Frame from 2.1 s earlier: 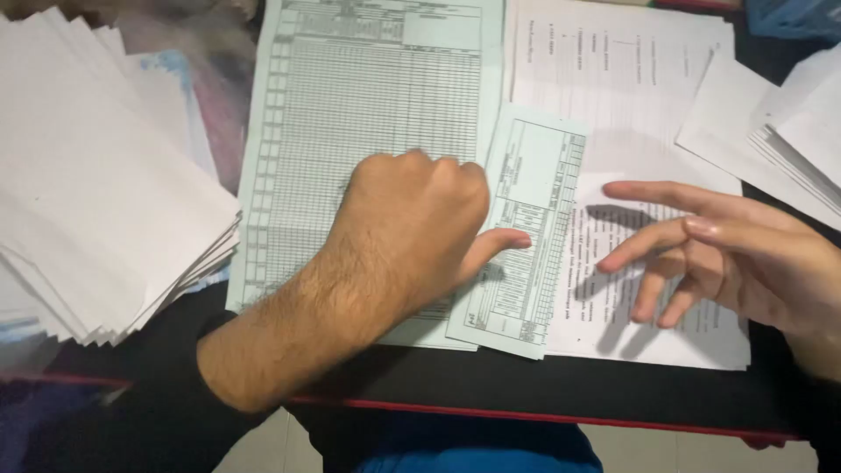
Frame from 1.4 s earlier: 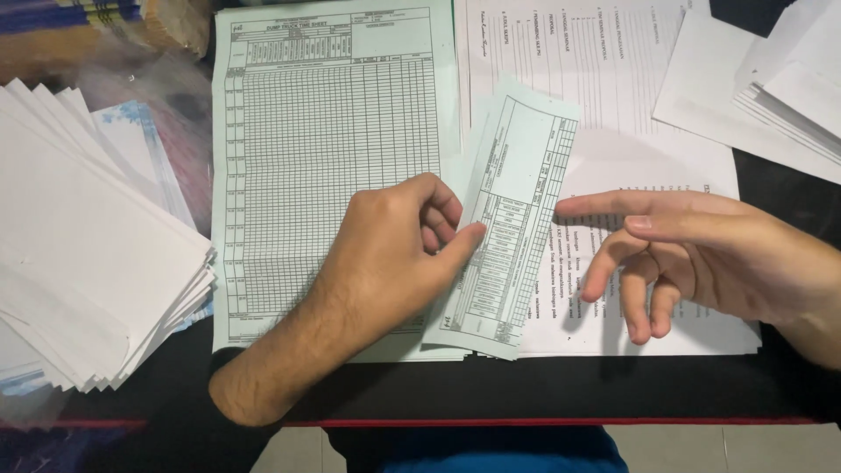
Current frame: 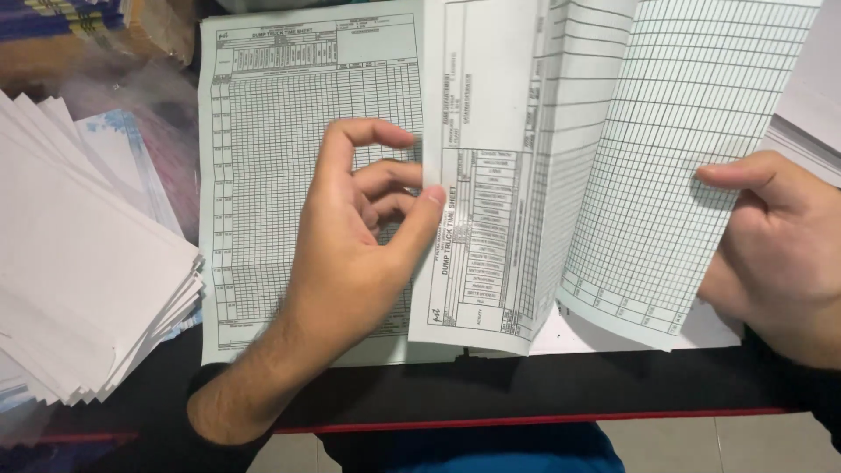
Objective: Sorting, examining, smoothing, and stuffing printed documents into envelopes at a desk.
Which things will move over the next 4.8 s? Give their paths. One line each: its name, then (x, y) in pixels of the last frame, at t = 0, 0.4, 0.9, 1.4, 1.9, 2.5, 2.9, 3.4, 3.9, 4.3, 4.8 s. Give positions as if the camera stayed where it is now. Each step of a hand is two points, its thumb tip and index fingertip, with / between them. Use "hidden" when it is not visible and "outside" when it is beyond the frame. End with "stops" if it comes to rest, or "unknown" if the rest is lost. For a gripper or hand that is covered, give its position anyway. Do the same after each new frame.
green printed time sheet: (598, 171) (593, 180) (532, 194) (515, 199) (495, 216) (489, 208) stops
left hand: (437, 193)/(409, 150) (461, 206)/(438, 188) (434, 200)/(436, 185) (374, 180)/(363, 177) (584, 326)/(569, 274) (575, 314)/(549, 360) (573, 317)/(560, 337) (570, 326)/(563, 325) (561, 328)/(563, 319) (552, 326)/(559, 323) (574, 338)/(580, 324)
right hand: (710, 175)/(648, 165) (741, 159)/(715, 144) (779, 122)/(658, 121) (646, 199)/(672, 166) (645, 240)/(638, 209) (648, 173)/(660, 147) (599, 315)/(573, 302) (587, 288)/(570, 276) (598, 181)/(588, 153) (595, 180)/(588, 121) (605, 184)/(607, 105)

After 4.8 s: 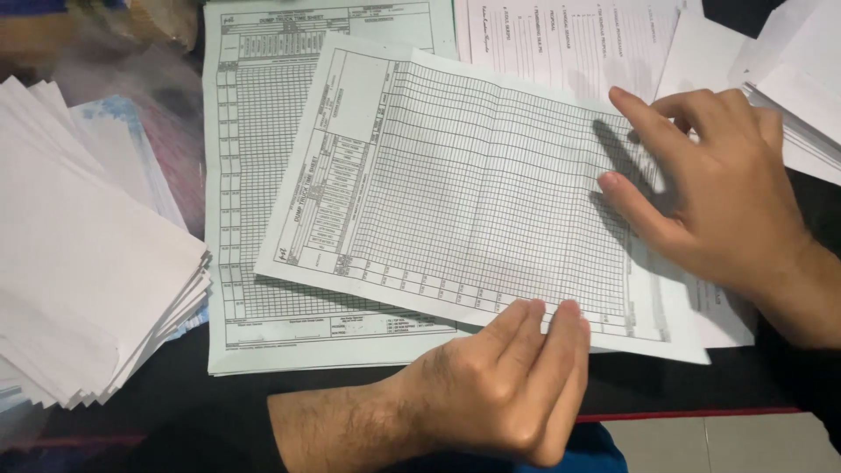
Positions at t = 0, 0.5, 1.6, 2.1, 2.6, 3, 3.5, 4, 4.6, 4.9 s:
green printed time sheet: (489, 194) (500, 208) (521, 213) stops
left hand: (568, 338)/(575, 324) (547, 315)/(569, 281) (521, 376)/(512, 252) (459, 375)/(407, 284) (461, 368)/(411, 286) (459, 367)/(410, 289) (459, 252)/(456, 154) (472, 211)/(461, 111) (479, 213)/(471, 103) (466, 242)/(465, 105)
right hand: (611, 183)/(618, 100) (596, 248)/(566, 179) (548, 211)/(504, 147) (547, 211)/(505, 151) (448, 276)/(384, 230) (465, 206)/(423, 117) (459, 210)/(428, 93) (475, 205)/(452, 88) (601, 332)/(573, 198) (626, 370)/(599, 211)

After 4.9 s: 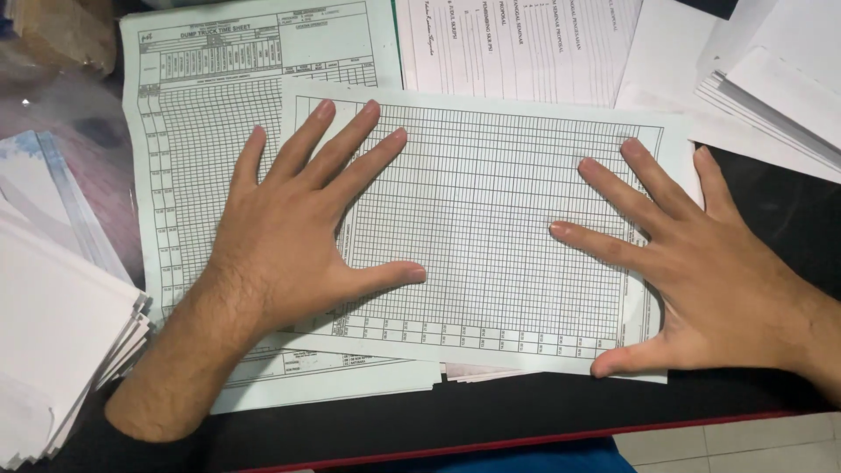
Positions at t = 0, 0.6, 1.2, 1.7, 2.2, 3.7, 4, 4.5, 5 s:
green printed time sheet: (476, 230) (476, 230) (476, 230) (476, 230) (476, 230) (339, 232) (288, 224) (290, 224) (293, 218)
left hand: (422, 275)/(402, 129) (390, 287)/(361, 123) (393, 284)/(367, 124) (391, 289)/(365, 126) (272, 189)/(200, 87) outside outside (224, 235)/(164, 151) (265, 237)/(209, 146)
right hand: (596, 380)/(555, 226) (606, 394)/(572, 226) (613, 339)/(601, 252) (626, 347)/(603, 246) (538, 189)/(530, 123) (399, 123)/(389, 94) (407, 172)/(380, 142) (371, 178)/(348, 152) (363, 172)/(335, 100)

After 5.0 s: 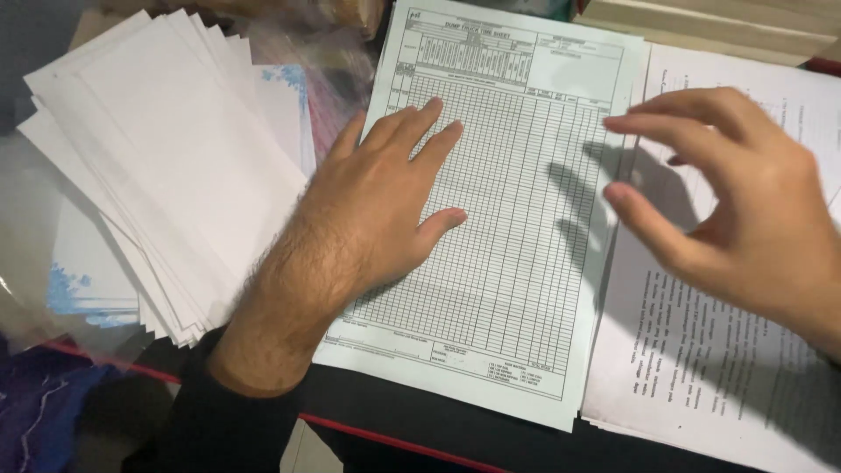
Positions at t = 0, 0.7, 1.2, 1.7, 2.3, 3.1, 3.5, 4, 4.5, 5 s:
left hand: (459, 218)/(453, 123) (493, 189)/(462, 89) (503, 258)/(464, 91) (464, 301)/(461, 96) (489, 308)/(477, 167) (517, 384)/(483, 298) (514, 395)/(483, 307) stops
right hand: (610, 195)/(616, 124) (507, 263)/(498, 131) (512, 301)/(496, 137) (522, 335)/(495, 138) (530, 353)/(478, 150) (512, 326)/(480, 156) (502, 288)/(494, 128) (489, 193)/(491, 109) (512, 174)/(548, 83) (748, 436)/(725, 353)

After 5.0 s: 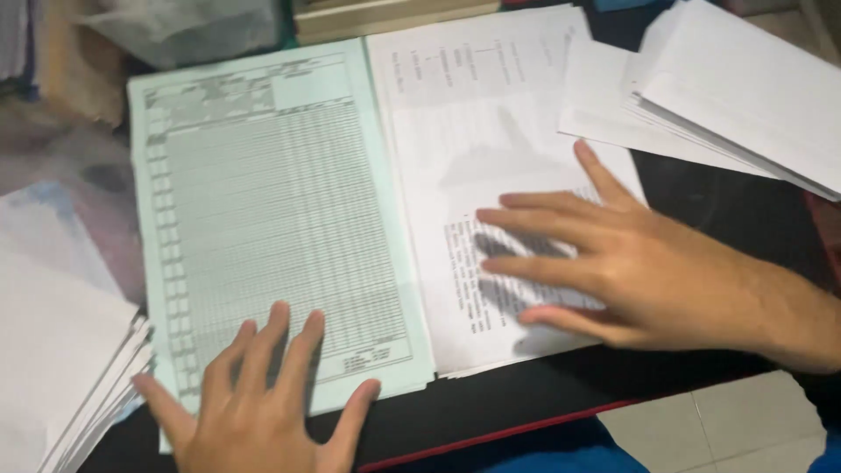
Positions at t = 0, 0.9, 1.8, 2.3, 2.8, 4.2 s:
white envelope: (749, 95) (790, 73) (481, 238) (478, 227) (481, 217) (630, 152)
left hand: (379, 386)/(322, 323) (504, 283)/(496, 214) (438, 213)/(380, 126) (390, 216)/(355, 152) (452, 232)/(443, 230) (386, 208)/(370, 227)
right hand: (533, 325)/(486, 269) (757, 171)/(770, 120) (540, 189)/(502, 175) (556, 168)/(542, 203) (560, 170)/(549, 203) (645, 104)/(637, 93)

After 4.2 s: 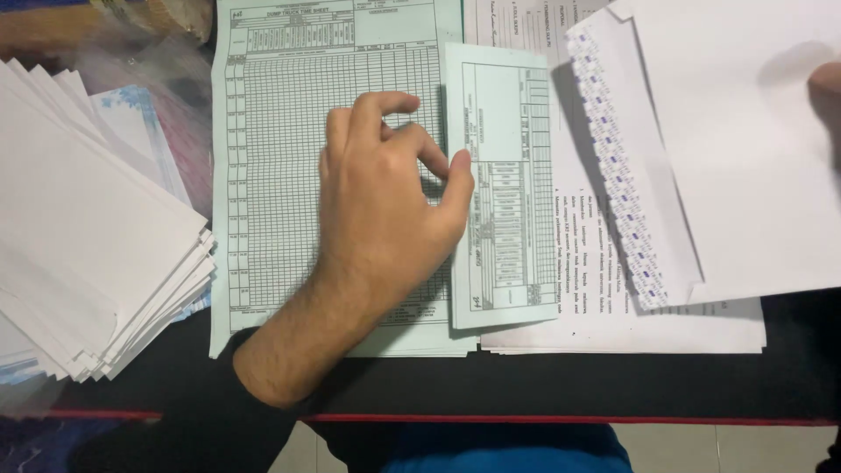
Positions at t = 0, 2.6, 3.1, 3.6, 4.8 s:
white envelope: (736, 145) (53, 227) (66, 199) (65, 214) (65, 214)
green printed time sheet: (502, 187) (515, 205) (515, 205) (515, 205) (505, 211)
left hand: (461, 162)/(441, 180) (174, 338)/(93, 308) (130, 301)/(71, 283) (247, 297)/(163, 252) (479, 225)/(454, 175)

